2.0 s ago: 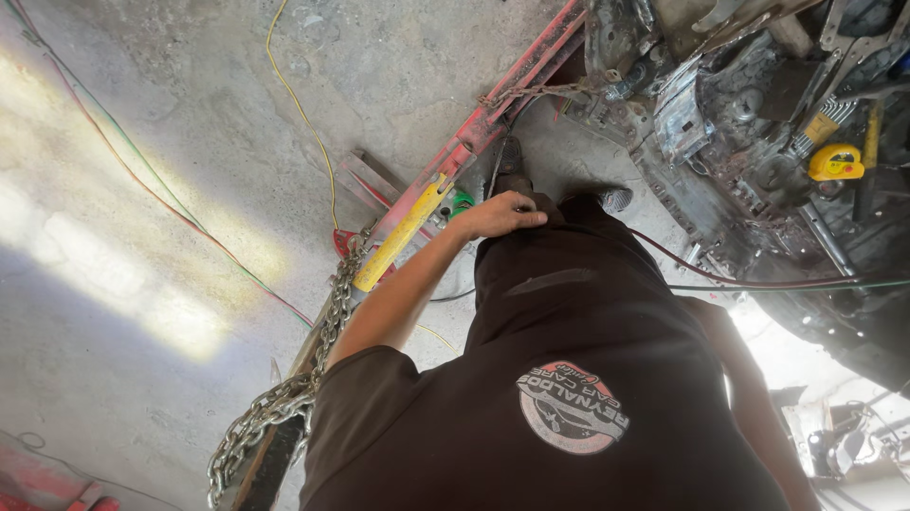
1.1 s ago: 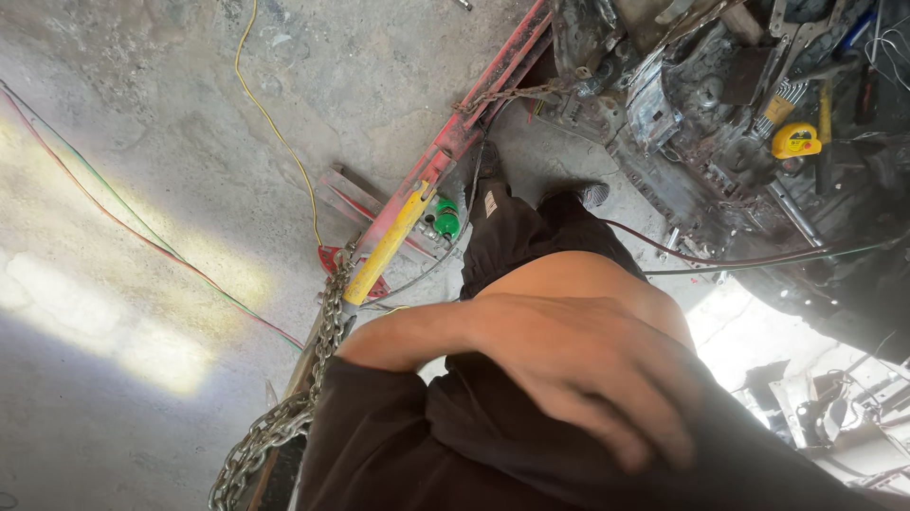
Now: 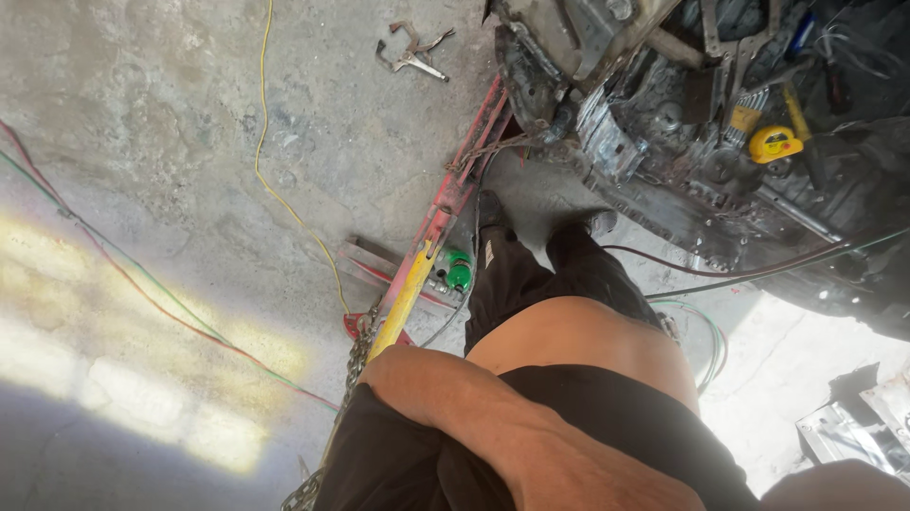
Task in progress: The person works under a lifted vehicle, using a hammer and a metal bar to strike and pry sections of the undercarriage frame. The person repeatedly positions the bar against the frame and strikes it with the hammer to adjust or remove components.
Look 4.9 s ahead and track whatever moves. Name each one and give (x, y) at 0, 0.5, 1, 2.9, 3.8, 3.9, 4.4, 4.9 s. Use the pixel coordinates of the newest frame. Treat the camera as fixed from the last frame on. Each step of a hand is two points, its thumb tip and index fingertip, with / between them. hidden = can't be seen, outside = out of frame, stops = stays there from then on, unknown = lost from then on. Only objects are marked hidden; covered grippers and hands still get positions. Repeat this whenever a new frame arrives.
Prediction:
steel-handled hammer: (801, 216) (801, 216) (801, 216) (801, 216) (780, 231) (779, 232) (799, 215) (827, 191)
hammer with yellow and black handle: (803, 131) (803, 131) (803, 131) (766, 184) (864, 160) stops
left hand: outside (546, 248)/(559, 253) (488, 264)/(482, 256) (743, 22)/outside (647, 241)/(645, 238) (648, 250)/(645, 244) (626, 234)/(624, 235) (609, 224)/(611, 225)
right hand: (741, 363)/(736, 359) (698, 377)/(690, 366) (659, 330)/(661, 329) (786, 247)/(795, 225) (862, 217)/(848, 227) (886, 219)/(850, 232) (853, 233)/(826, 234) (829, 287)/(818, 278)

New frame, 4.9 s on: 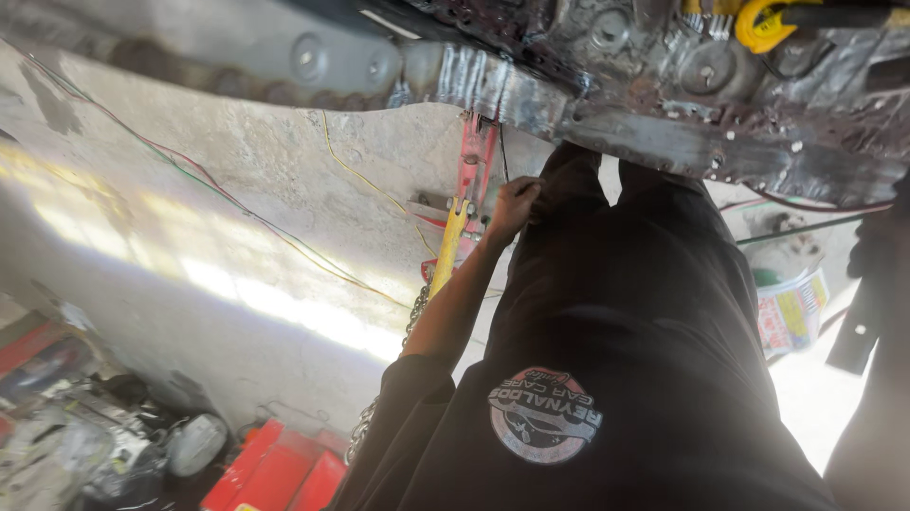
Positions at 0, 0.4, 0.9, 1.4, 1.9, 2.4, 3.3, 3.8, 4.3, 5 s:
steel-handled hammer: (767, 103) (727, 93) (600, 11) (589, 15) (599, 4) (591, 8) (587, 12) outside outside outside
left hand: (542, 179)/(550, 176) (512, 187)/(521, 180) (524, 224)/(533, 217) (549, 151)/(554, 145) (560, 78)/(558, 86) (571, 70)/(577, 83) (575, 71)/(572, 88) (577, 64)/(577, 85) (577, 68)/(577, 86) (573, 70)/(577, 86)
right hand: (847, 211)/(851, 193) (735, 164)/(707, 142) (626, 65)/(638, 55) (588, 24)/(594, 29) (598, 34)/(595, 19) (578, 34)/(581, 20) (592, 50)/(590, 31) (623, 22)/outside outside (634, 2)/outside

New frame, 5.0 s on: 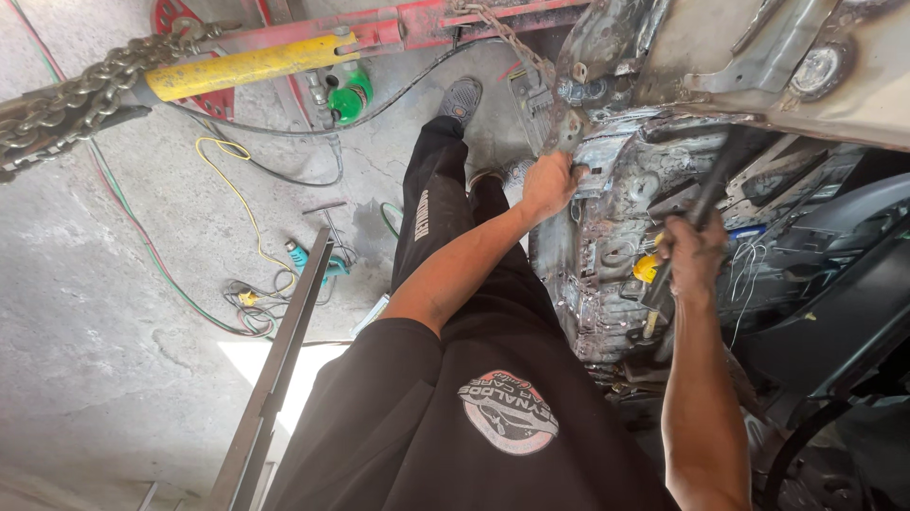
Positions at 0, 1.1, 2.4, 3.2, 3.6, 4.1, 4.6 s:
steel-handled hammer: (702, 209) (663, 197) (647, 252) (512, 284) (511, 280) (479, 281) (358, 309)
left hand: (587, 168)/(569, 172) (588, 180)/(571, 191) (445, 175)/(439, 170) (428, 207)/(410, 199) (439, 195)/(429, 187) (452, 135)/(440, 137) (471, 171)/(469, 167)
right hand: (673, 221)/(683, 205) (645, 228)/(655, 212) (621, 264)/(624, 259) (493, 316)/(492, 313) (494, 314)/(491, 309) (460, 294)/(461, 292) (376, 303)/(362, 298)

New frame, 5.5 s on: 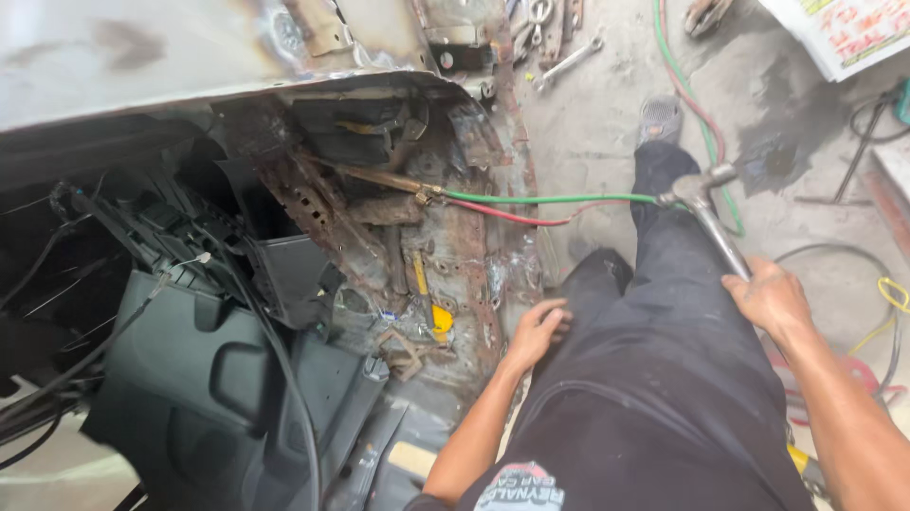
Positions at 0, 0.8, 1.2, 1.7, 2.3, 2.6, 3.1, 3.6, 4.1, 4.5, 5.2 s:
steel-handled hammer: (722, 241) (483, 262) (422, 221) (434, 217) (435, 235) (431, 242) (439, 232) (426, 243) (431, 136) (402, 119) (397, 116)
left hand: (558, 315)/(563, 304) (491, 252)/(502, 255) (402, 183)/(415, 182) (412, 166)/(419, 165) (408, 175)/(422, 175) (403, 188)/(415, 188) (415, 176)/(426, 175) (404, 191)/(414, 187) (418, 127)/(440, 123) (390, 113)/(414, 108) (382, 111)/(407, 104)
right hand: (725, 278)/(737, 262) (533, 332)/(516, 273) (530, 271)/(531, 235) (605, 234)/(607, 211) (610, 223)/(612, 204) (613, 225)/(613, 208) (613, 225)/(612, 209) (618, 222)/(618, 206) (586, 176)/(590, 151) (537, 130)/(547, 87) (525, 157)/(532, 101)

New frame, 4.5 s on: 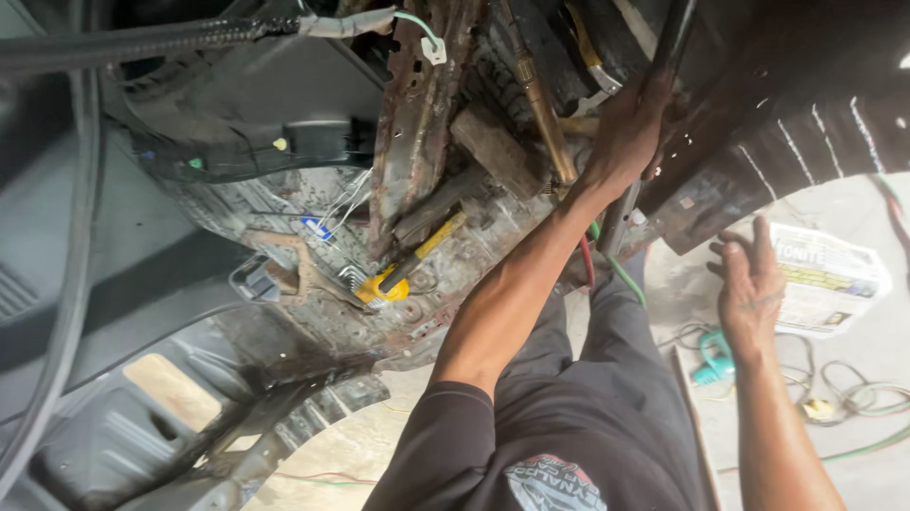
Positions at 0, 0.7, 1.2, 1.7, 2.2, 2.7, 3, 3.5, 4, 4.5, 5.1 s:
steel-handled hammer: (654, 92) (666, 50) (734, 78) (682, 38) (675, 88) (706, 109) (664, 110) (676, 153) (613, 158) (465, 175) (320, 149)
left hand: (664, 76)/(674, 96) (671, 68)/(676, 86) (735, 95)/(717, 110) (678, 42)/(673, 48) (688, 83)/(684, 107) (696, 113)/(682, 122) (666, 120)/(656, 132) (678, 150)/(662, 150) (587, 140)/(577, 142) (539, 104)/(516, 114) (445, 100)/(431, 110)
right hand: (732, 245)/(759, 215) (702, 254)/(751, 218) (708, 259)/(750, 225) (704, 275)/(732, 245) (711, 275)/(739, 243) (706, 303)/(729, 275) (706, 309)/(724, 278) (699, 317)/(716, 288) (662, 346)/(674, 318) (665, 344)/(667, 323) (651, 340)/(647, 322)

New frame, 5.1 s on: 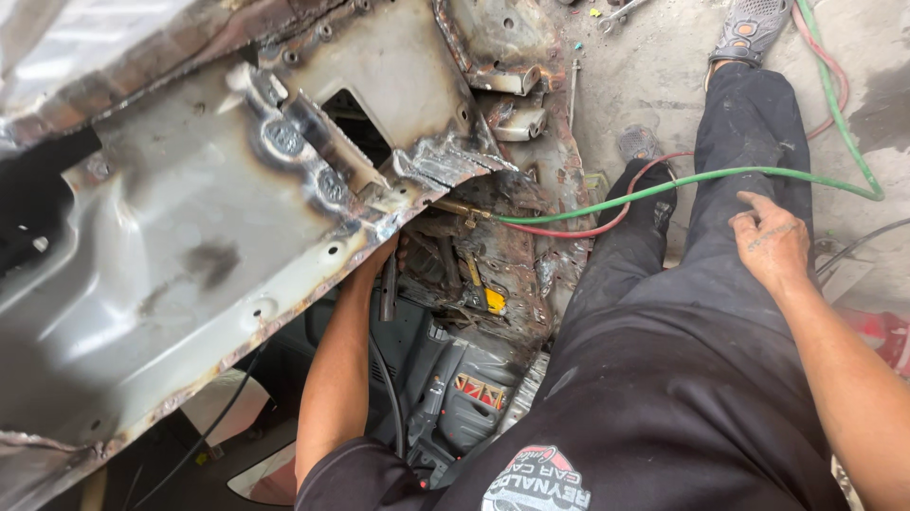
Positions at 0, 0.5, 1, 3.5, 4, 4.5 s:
steel-handled hammer: (390, 277) (399, 276) (435, 256) (425, 256) stops
long rusty sheet-metal panel: (415, 218) (415, 218) (415, 218) (415, 218) (434, 220) (404, 323)
left hand: (401, 219)/(403, 226) (409, 222)/(412, 231) (429, 187)/(438, 194) (536, 313)/(535, 309) (422, 251)/(421, 249) (406, 359)/(403, 356)
right hand: (746, 216)/(743, 193) (742, 213)/(741, 195) (755, 206)/(751, 182) (450, 497)/(417, 506) (590, 421)/(554, 392) (524, 345)/(514, 310)

